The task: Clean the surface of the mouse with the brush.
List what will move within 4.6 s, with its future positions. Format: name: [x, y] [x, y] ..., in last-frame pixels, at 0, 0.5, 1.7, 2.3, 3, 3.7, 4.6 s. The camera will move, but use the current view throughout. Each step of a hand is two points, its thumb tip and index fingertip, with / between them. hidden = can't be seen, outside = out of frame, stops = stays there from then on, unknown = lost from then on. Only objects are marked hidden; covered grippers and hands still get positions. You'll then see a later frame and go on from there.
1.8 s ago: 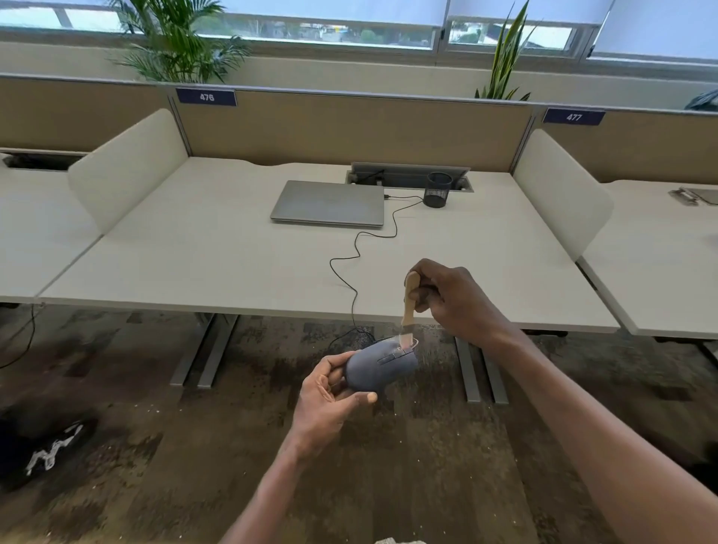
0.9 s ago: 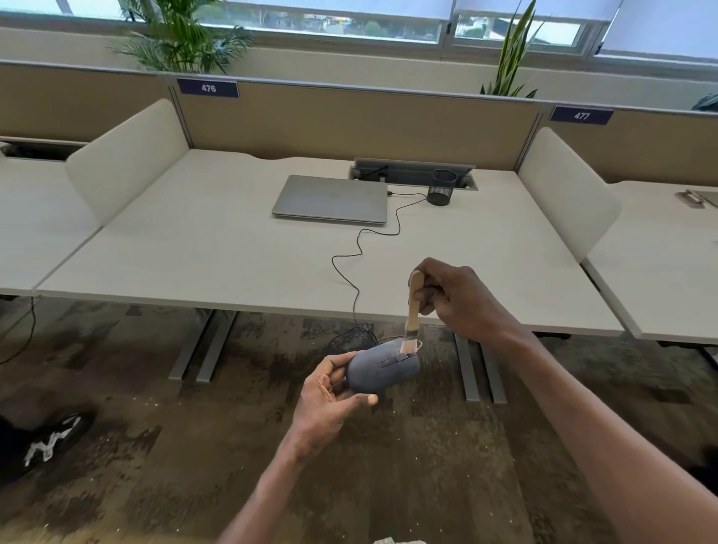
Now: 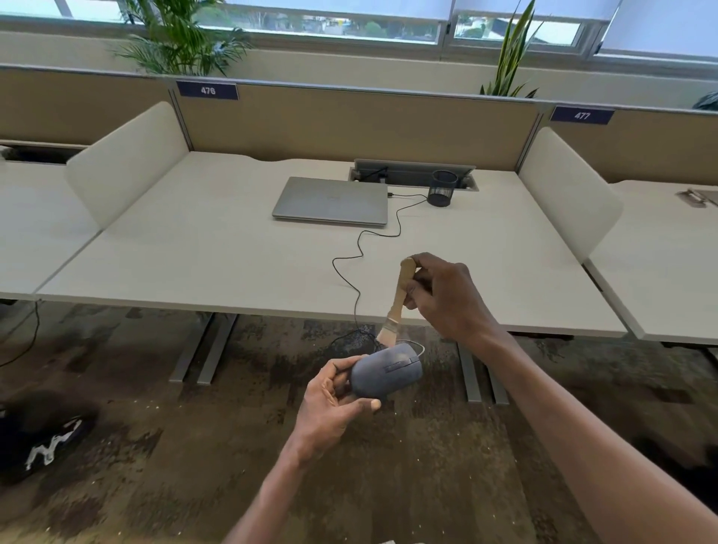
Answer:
dark gray wired mouse: [386, 370] [385, 368] [383, 364] [383, 363] [377, 357] [374, 349] [377, 344]
small wooden-handled brush: [397, 303] [394, 304] [394, 318] [410, 314] [432, 311] [406, 320] [405, 318]
left hand: [379, 404]/[361, 360] [374, 406]/[359, 361] [374, 398]/[356, 354] [379, 398]/[356, 354] [372, 394]/[350, 351] [371, 385]/[346, 344] [374, 379]/[348, 340]
right hand: [410, 283]/[402, 277] [407, 284]/[404, 286] [418, 298]/[400, 289] [437, 297]/[411, 292] [440, 291]/[439, 283] [423, 308]/[417, 300] [427, 309]/[416, 305]

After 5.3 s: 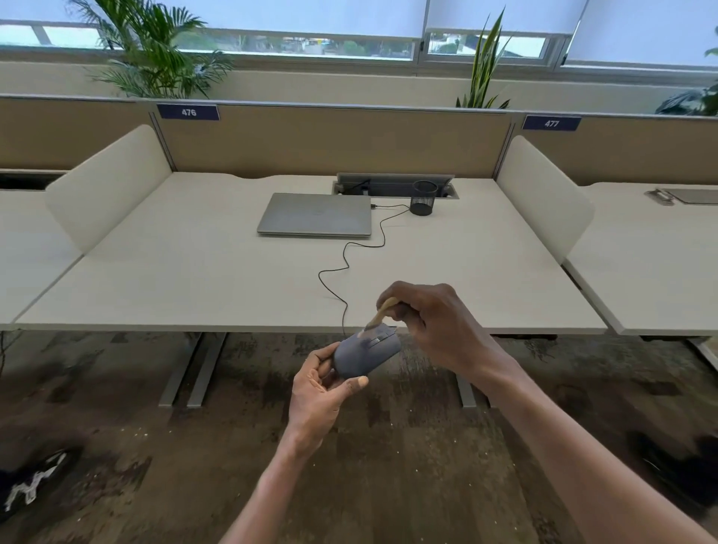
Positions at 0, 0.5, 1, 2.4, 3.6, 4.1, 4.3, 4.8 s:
dark gray wired mouse: [367, 351] [366, 348] [350, 358] [358, 337] [369, 352] [366, 353] stops
small wooden-handled brush: [378, 317] [383, 302] hidden [422, 317] [398, 293] [423, 289] [420, 298] [417, 303]
left hand: [366, 385]/[341, 347] [365, 381]/[339, 343] [369, 376]/[347, 345] [362, 367]/[333, 335] [369, 386]/[342, 346] [363, 393]/[338, 351] [359, 390]/[334, 348] [358, 391]/[333, 347]
right hand: [393, 308]/[383, 307] [392, 281]/[395, 292] [348, 336]/[331, 333] [432, 308]/[437, 306] [413, 277]/[416, 258] [439, 272]/[441, 270] [437, 279]/[433, 271] [432, 287]/[422, 270]

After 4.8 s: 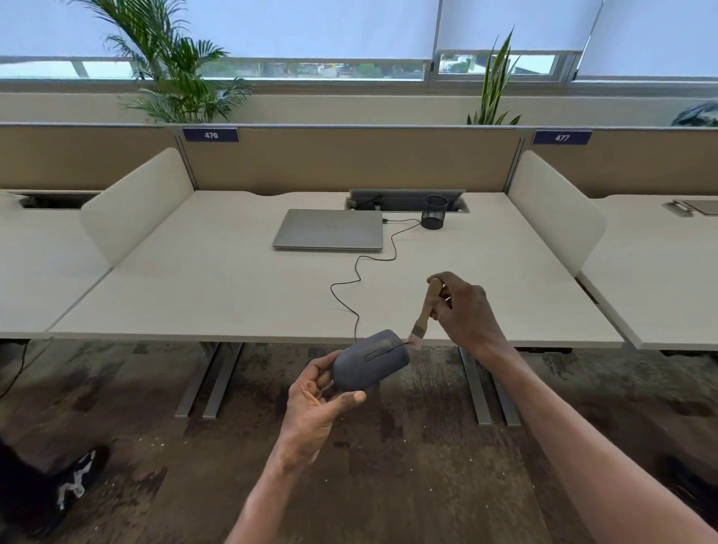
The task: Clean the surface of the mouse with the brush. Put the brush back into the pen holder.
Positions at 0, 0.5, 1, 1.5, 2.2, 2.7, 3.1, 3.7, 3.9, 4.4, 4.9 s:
dark gray wired mouse: [370, 360] [373, 350] [380, 352] [399, 352] [446, 331] [415, 273] [406, 249] [426, 227] stops
small wooden-handled brush: [425, 313] [419, 301] [448, 312] [490, 332] [537, 327] [482, 256] [465, 217] [469, 179] [458, 174] [439, 198] [436, 204]
left hand: [367, 398]/[343, 356] [369, 388]/[348, 348] [380, 386]/[355, 349] [399, 386]/[375, 345] [469, 359]/[423, 339] [435, 291]/[396, 281] [424, 264]/[390, 256] [441, 242]/[415, 232] [445, 243]/[419, 233] stops
right hand: [439, 297]/[430, 282] [433, 287]/[430, 267] [458, 299]/[453, 287] [501, 319]/[499, 304] [541, 315]/[538, 299] [492, 250]/[486, 239] [481, 210]/[473, 210] [481, 171]/[478, 172] [472, 163]/[468, 164] [447, 187]/[443, 191] [443, 194]/[440, 192]

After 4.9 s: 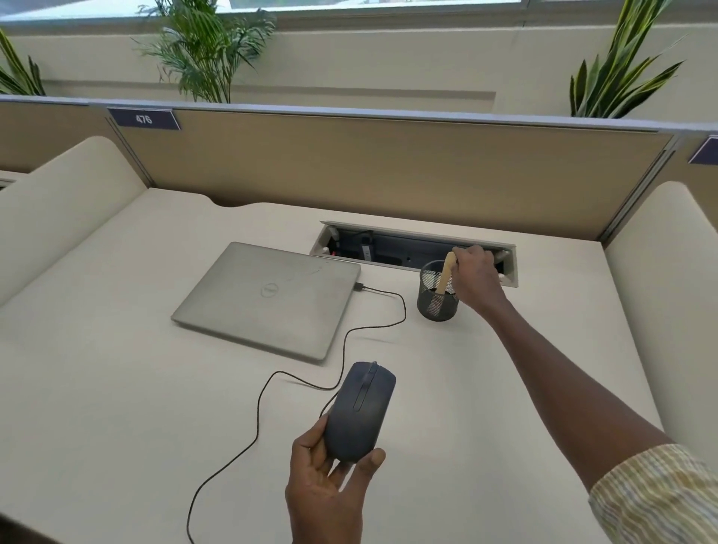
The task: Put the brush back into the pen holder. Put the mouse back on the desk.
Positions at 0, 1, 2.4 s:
dark gray wired mouse: [359, 411] [368, 425] [387, 453]
small wooden-handled brush: [443, 283] [436, 305] [436, 305]
left hand: [389, 473]/[343, 425] [387, 479]/[346, 439] [353, 465]/[375, 460]
right hand: [459, 265]/[458, 256] [379, 456]/[399, 414] [407, 476]/[413, 493]

